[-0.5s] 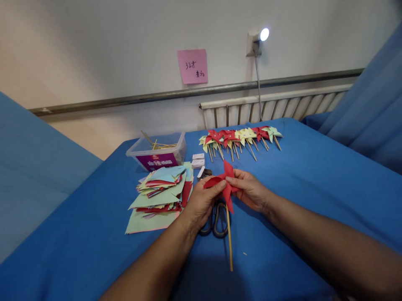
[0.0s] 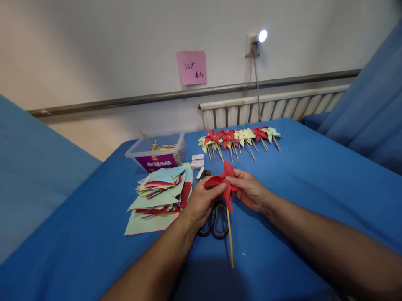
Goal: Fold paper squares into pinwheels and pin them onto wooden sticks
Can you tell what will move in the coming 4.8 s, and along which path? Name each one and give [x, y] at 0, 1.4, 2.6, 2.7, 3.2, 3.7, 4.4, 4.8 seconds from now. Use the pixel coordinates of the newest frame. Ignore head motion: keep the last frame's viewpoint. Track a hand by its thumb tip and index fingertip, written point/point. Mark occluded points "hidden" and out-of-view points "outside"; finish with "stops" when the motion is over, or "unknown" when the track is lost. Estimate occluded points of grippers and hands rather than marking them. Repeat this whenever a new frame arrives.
red paper pinwheel on a wooden stick: [227, 184] [208, 178] [208, 174] [207, 174] [201, 172] [196, 167] [212, 137] [258, 130]
left hand: [227, 185]/[225, 178] [212, 174]/[209, 173] [203, 169]/[203, 169] [205, 170]/[204, 170] [202, 169]/[199, 171] [197, 167]/[196, 167] [203, 168]/[199, 161] [214, 177]/[211, 173]
right hand: [226, 178]/[225, 177] [221, 181]/[216, 189] [212, 204]/[217, 204] [212, 204]/[217, 204] [211, 209]/[215, 206] [212, 207]/[218, 203] [223, 176]/[229, 178] [264, 153]/[264, 156]

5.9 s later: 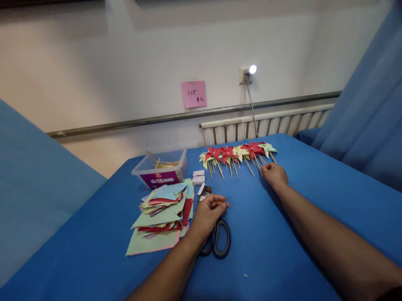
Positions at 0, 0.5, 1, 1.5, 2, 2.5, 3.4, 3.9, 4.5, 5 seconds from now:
light blue paper square: [168, 191] [168, 191] [177, 188] [174, 188] [173, 183] [221, 189] [218, 191] [218, 191] [216, 194] [214, 197]
left hand: [229, 205]/[227, 201] [205, 191]/[203, 187] [180, 191]/[178, 189] [174, 189]/[175, 190] [170, 184]/[171, 181] [212, 195]/[210, 194] [210, 190]/[214, 190] [213, 191]/[216, 189] [215, 193]/[214, 190] [215, 195]/[215, 191]
right hand: [262, 167]/[263, 171] [219, 204]/[222, 209] [216, 219]/[217, 221] [217, 220]/[216, 220] [216, 218]/[216, 219] [235, 178]/[220, 193] [223, 192]/[229, 197] [223, 191]/[231, 200] [223, 194]/[226, 202] [225, 194]/[229, 206]

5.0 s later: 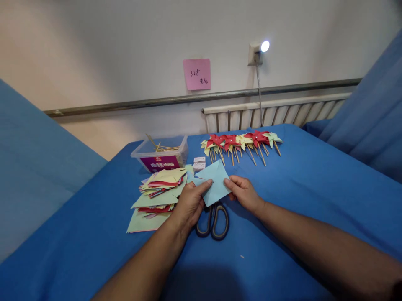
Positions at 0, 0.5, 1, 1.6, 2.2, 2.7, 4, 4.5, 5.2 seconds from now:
light blue paper square: [214, 181] [208, 179] [211, 180] [212, 182] [208, 180] [212, 181] [217, 182] [216, 182] [222, 197]
left hand: [214, 181]/[214, 177] [209, 178]/[207, 171] [213, 180]/[212, 176] [214, 180]/[212, 176] [210, 179]/[209, 173] [215, 181]/[213, 178] [222, 187]/[220, 183] [220, 186]/[218, 183] [220, 200]/[221, 189]
right hand: [224, 180]/[227, 192] [228, 186]/[225, 173] [219, 197]/[217, 195] [226, 184]/[223, 188] [222, 197]/[216, 182] [220, 191]/[222, 192] [221, 188]/[226, 195] [221, 188]/[225, 184] [220, 199]/[220, 184]

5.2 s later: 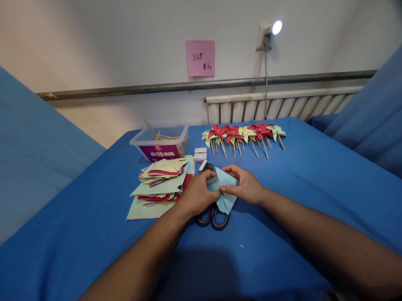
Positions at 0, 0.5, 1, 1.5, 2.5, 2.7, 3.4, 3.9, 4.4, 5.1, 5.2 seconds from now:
light blue paper square: [222, 188] [224, 172] [221, 177] [212, 173] [216, 175] [217, 175] [221, 179] [224, 191] [225, 177] [223, 179] [221, 177]
left hand: [220, 191]/[221, 180] [220, 175]/[218, 176] [223, 181]/[219, 183] [215, 174]/[213, 170] [222, 179]/[214, 183] [222, 179]/[214, 184] [221, 183]/[217, 183] [220, 196]/[218, 197] [222, 177]/[220, 176] [225, 182]/[223, 183] [222, 180]/[221, 180]
right hand: [220, 190]/[220, 175] [226, 172]/[231, 165] [222, 177]/[226, 169] [220, 192]/[215, 187] [225, 180]/[228, 183] [225, 180]/[227, 183] [231, 165]/[232, 160] [219, 194]/[221, 182] [228, 173]/[231, 167] [223, 177]/[228, 169] [225, 178]/[229, 164]

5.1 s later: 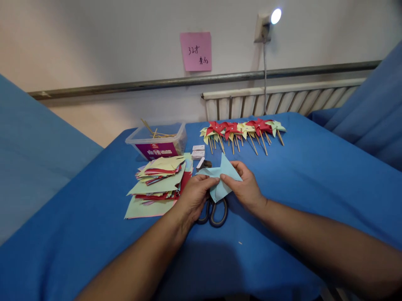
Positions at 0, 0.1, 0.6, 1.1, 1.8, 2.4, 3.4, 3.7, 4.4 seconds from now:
light blue paper square: [221, 176] [219, 175] [212, 172] [215, 172] [217, 173] [217, 174] [220, 195] [223, 174] [219, 176]
left hand: [223, 180]/[220, 180] [220, 178]/[218, 177] [214, 173]/[212, 170] [218, 176]/[216, 176] [219, 177]/[216, 175] [221, 178]/[215, 178] [219, 200]/[218, 200] [219, 174]/[215, 169] [222, 179]/[221, 179]
right hand: [220, 175]/[225, 166] [223, 175]/[227, 161] [217, 190]/[215, 187] [224, 180]/[225, 183] [225, 178]/[226, 181] [225, 179]/[226, 182] [217, 195]/[218, 182] [225, 168]/[230, 165] [221, 174]/[226, 167]

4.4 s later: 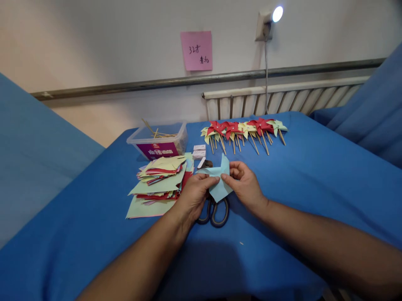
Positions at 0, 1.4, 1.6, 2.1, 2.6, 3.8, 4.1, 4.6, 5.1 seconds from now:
left hand: [223, 179]/[222, 180] [217, 175]/[214, 177] [220, 177]/[215, 177] [221, 178]/[217, 179] [220, 178]/[217, 178] [220, 179]/[217, 180] [220, 179]/[216, 179] [220, 179]/[216, 182] [221, 179]/[220, 179]
right hand: [221, 174]/[227, 167] [224, 180]/[224, 182] [224, 178]/[225, 181] [223, 177]/[225, 181] [224, 179]/[224, 181] [224, 178]/[225, 181] [224, 178]/[224, 182] [224, 178]/[225, 182] [221, 176]/[226, 169]

